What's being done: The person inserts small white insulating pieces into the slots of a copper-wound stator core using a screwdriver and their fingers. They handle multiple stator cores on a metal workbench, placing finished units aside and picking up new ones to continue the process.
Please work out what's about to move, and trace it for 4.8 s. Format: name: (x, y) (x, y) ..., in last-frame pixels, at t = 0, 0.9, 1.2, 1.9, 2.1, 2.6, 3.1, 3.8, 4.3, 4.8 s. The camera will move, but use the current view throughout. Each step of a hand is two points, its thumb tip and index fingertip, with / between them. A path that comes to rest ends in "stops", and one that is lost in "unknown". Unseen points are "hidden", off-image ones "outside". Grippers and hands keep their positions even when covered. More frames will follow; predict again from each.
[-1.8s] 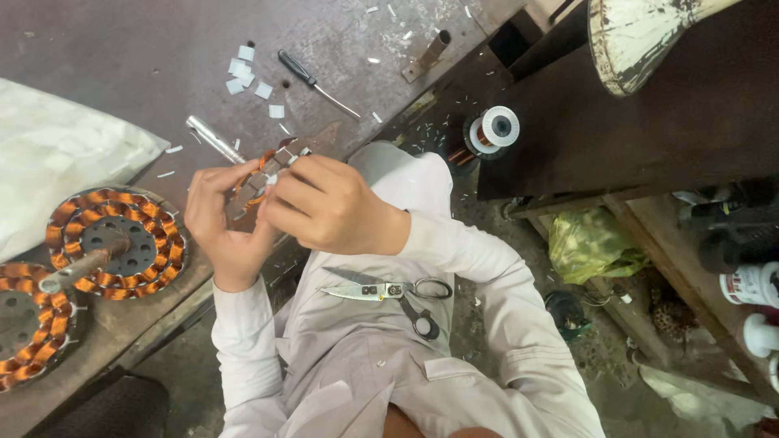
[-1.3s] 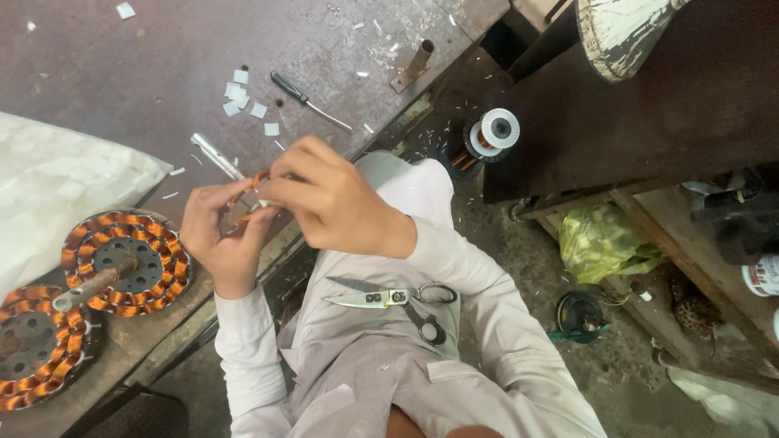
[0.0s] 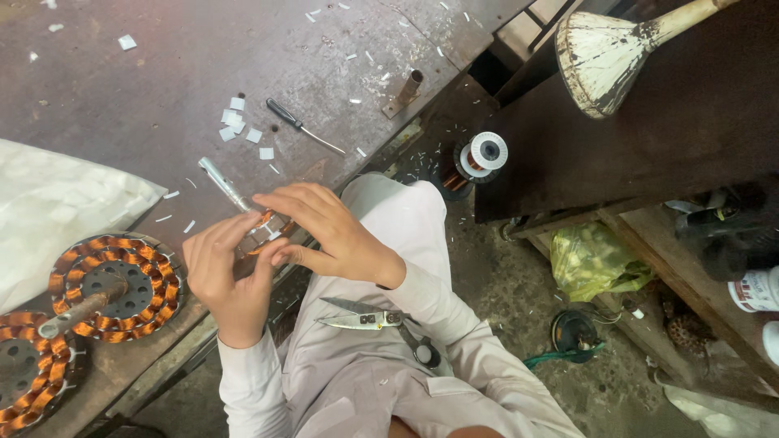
copper-wound stator core with shaft: (265, 232) (274, 238) (271, 250) (273, 245) (266, 229) (256, 199) (257, 189) (272, 181) (268, 185) (275, 187)
black-handled screwdriver: (302, 127) (302, 127) (302, 127) (302, 127) (302, 127) (311, 115) (309, 112) (330, 151) (306, 163) (303, 232)
small white insulating piece: (273, 235) (279, 245) (288, 260) (288, 249) hidden hidden hidden hidden hidden hidden
left hand: (286, 237)/(256, 219) (295, 246)/(263, 235) (306, 264)/(265, 250) (305, 254)/(266, 240) (291, 235)/(249, 220) (274, 198)/(236, 185) (280, 187)/(249, 171) (297, 182)/(265, 159) (294, 184)/(267, 166) (296, 184)/(272, 166)
right hand: (278, 262)/(262, 200) (284, 271)/(276, 219) (292, 290)/(286, 235) (295, 277)/(289, 224) (314, 173)/(308, 151) (320, 113)/(327, 113) (318, 112)/(327, 111) (329, 140)/(338, 109) (310, 153)/(320, 135) (311, 203)/(320, 195)

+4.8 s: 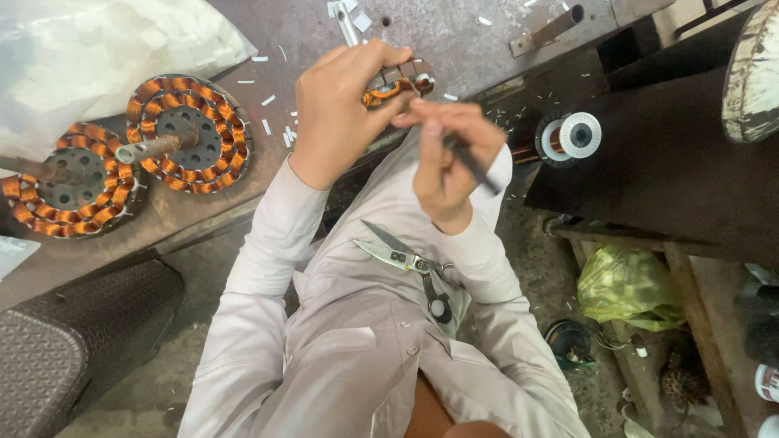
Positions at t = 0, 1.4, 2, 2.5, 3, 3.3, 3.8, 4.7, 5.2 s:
copper-wound stator core with shaft: (389, 85) (376, 95) (351, 99) (350, 106) (355, 106) (360, 105) (359, 107) (362, 106) (367, 90)
black-handled screwdriver: (450, 142) (450, 103) outside outside stops
small white insulating piece: (362, 22) (362, 22) (362, 22) (363, 20) (413, 27) (374, 104) (358, 114) (367, 105) (379, 85)
left hand: (411, 91)/(400, 57) (392, 109)/(385, 65) (347, 103)/(332, 73) (349, 115)/(330, 85) (345, 122)/(337, 90) (362, 123)/(348, 88) (363, 124)/(347, 90) (378, 121)/(363, 85) (377, 95)/(363, 67)
right hand: (432, 116)/(447, 111) (452, 86)/(443, 77) outside (368, 24)/(376, 3) (419, 39)/(421, 13) (392, 110)/(392, 104) (389, 127)/(371, 114) (397, 120)/(380, 110) (374, 117)/(374, 96)

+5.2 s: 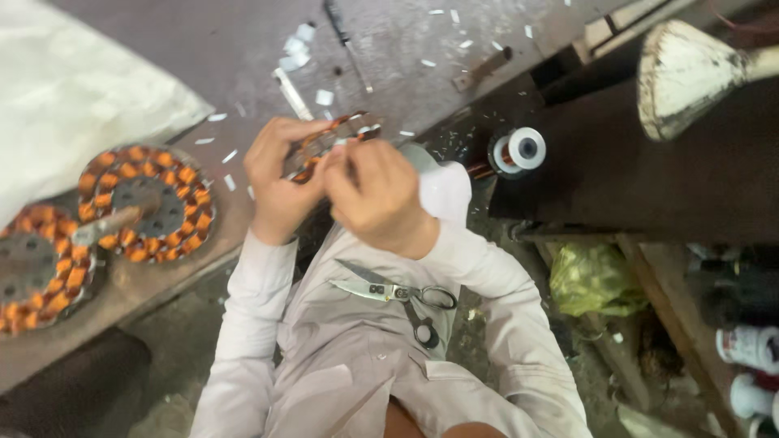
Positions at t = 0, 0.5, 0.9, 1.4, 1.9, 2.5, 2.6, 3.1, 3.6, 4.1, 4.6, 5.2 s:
copper-wound stator core with shaft: (329, 144) (331, 161) (338, 178) (337, 185) (325, 163) (330, 154) (332, 152) (338, 154) (339, 157) (339, 160) (340, 166) (344, 169)
small white insulating piece: (340, 144) (391, 166) (380, 184) (337, 178) hidden hidden hidden hidden hidden hidden hidden hidden
left hand: (338, 147)/(322, 123) (351, 182)/(323, 144) (358, 194)/(336, 164) (363, 196)/(335, 170) (342, 175)/(296, 140) (328, 166)/(302, 165) (327, 165)/(304, 165) (331, 168)/(315, 169) (331, 171)/(318, 170) (332, 172)/(318, 174) (339, 174)/(324, 172) (336, 178)/(327, 180)
right hand: (338, 169)/(336, 151) (367, 180)/(353, 149) (339, 211)/(351, 149) (359, 208)/(367, 163) (340, 181)/(363, 136) (339, 173)/(337, 161) (339, 175)/(336, 161) (349, 182)/(348, 164) (348, 187)/(346, 167) (352, 186)/(345, 167) (364, 185)/(367, 170) (366, 188)/(361, 174)

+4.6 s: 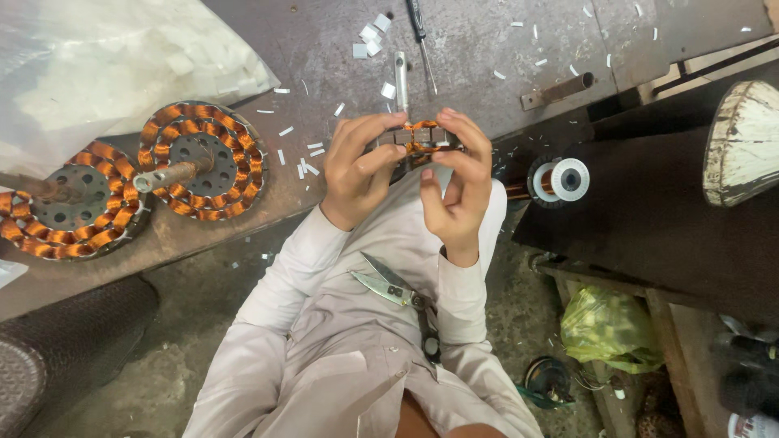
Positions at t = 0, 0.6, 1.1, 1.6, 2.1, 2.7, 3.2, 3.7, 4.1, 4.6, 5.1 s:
copper-wound stator core with shaft: (410, 141) (413, 146) (404, 132) (410, 140) (410, 145) (412, 143) (411, 145) (420, 145) (431, 140) stops
black-handled screwdriver: (422, 40) (422, 40) (422, 40) (426, 20) outside (418, 44) stops
small white insulating piece: (382, 22) (382, 22) (382, 22) hidden hidden (469, 92) (467, 108) (484, 138) (473, 144) (445, 152) (451, 152)
left hand: (404, 151)/(395, 144) (399, 154)/(398, 153) (392, 146)/(369, 148) (391, 150)/(367, 159) (394, 152)/(375, 158) (394, 152)/(381, 154) (393, 151)/(376, 154) (406, 149)/(403, 150) (417, 145)/(420, 142) (421, 149)/(421, 144) (425, 149)/(425, 145)
right hand: (428, 166)/(438, 149) (427, 169)/(431, 153) (476, 67)/(484, 46) (397, 35)/(387, 22) (417, 43)/(409, 29) (484, 91)/(474, 83) (482, 117)/(476, 107) (485, 151)/(498, 138) (478, 153)/(494, 148) (461, 163)/(459, 159) (458, 158)/(466, 159)

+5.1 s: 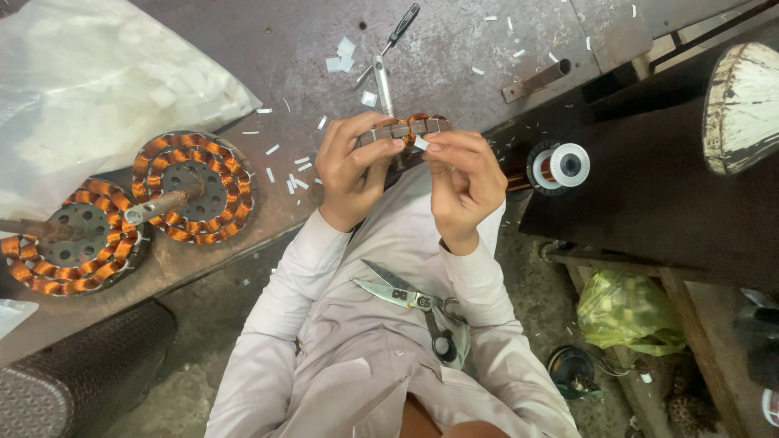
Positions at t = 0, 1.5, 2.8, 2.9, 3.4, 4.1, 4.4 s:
copper-wound stator core with shaft: (399, 134) (403, 137) (401, 135) (400, 136) (402, 133) (405, 135) (403, 157)
left hand: (398, 144)/(394, 139) (393, 148)/(397, 142) (392, 148)/(397, 141) (391, 149)/(397, 142) (394, 146)/(409, 138) (395, 145)/(402, 142) (413, 176)/(374, 130)
right hand: (428, 148)/(434, 147) (432, 158)/(426, 153) (432, 157)/(421, 145) (429, 159)/(418, 144) (440, 152)/(426, 137) (429, 151)/(421, 144) (427, 160)/(431, 133)

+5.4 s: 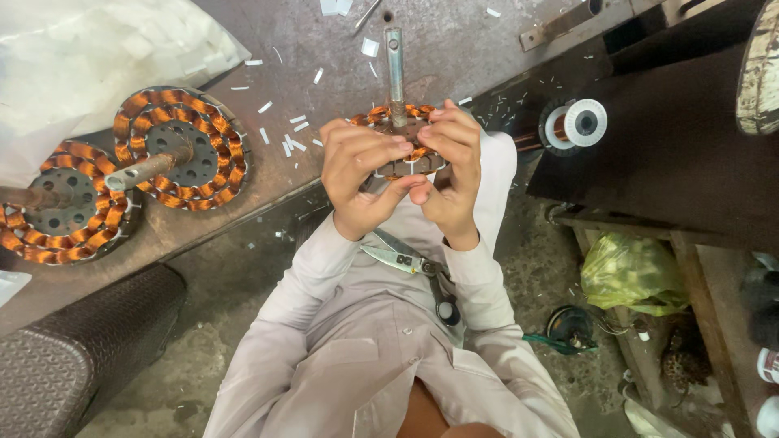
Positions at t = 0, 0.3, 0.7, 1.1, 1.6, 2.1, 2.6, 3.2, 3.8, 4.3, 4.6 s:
copper-wound stator core with shaft: (402, 142) (394, 136) (385, 135) (405, 132) (386, 108) (383, 100) (391, 94) (378, 92) (376, 89) (383, 82) (378, 77)
left hand: (427, 175)/(404, 148) (425, 162)/(400, 138) (402, 129)/(390, 97) (397, 125)/(397, 91) (357, 90)/(354, 53) (321, 58)/(330, 45) (322, 51)/(340, 46) (365, 79)/(339, 37) (361, 88)/(353, 81) (373, 89)/(349, 113) (366, 79)/(350, 102)
right hand: (411, 198)/(425, 134) (408, 184)/(423, 125) (466, 33)/(428, 48) (409, 49)/(417, 60) (388, 41)/(400, 59) (397, 30)/(417, 66) (412, 11)/(394, 47) (394, 6)/(381, 35) (392, 2)/(382, 25) outside/(387, 27) outside/(387, 29)

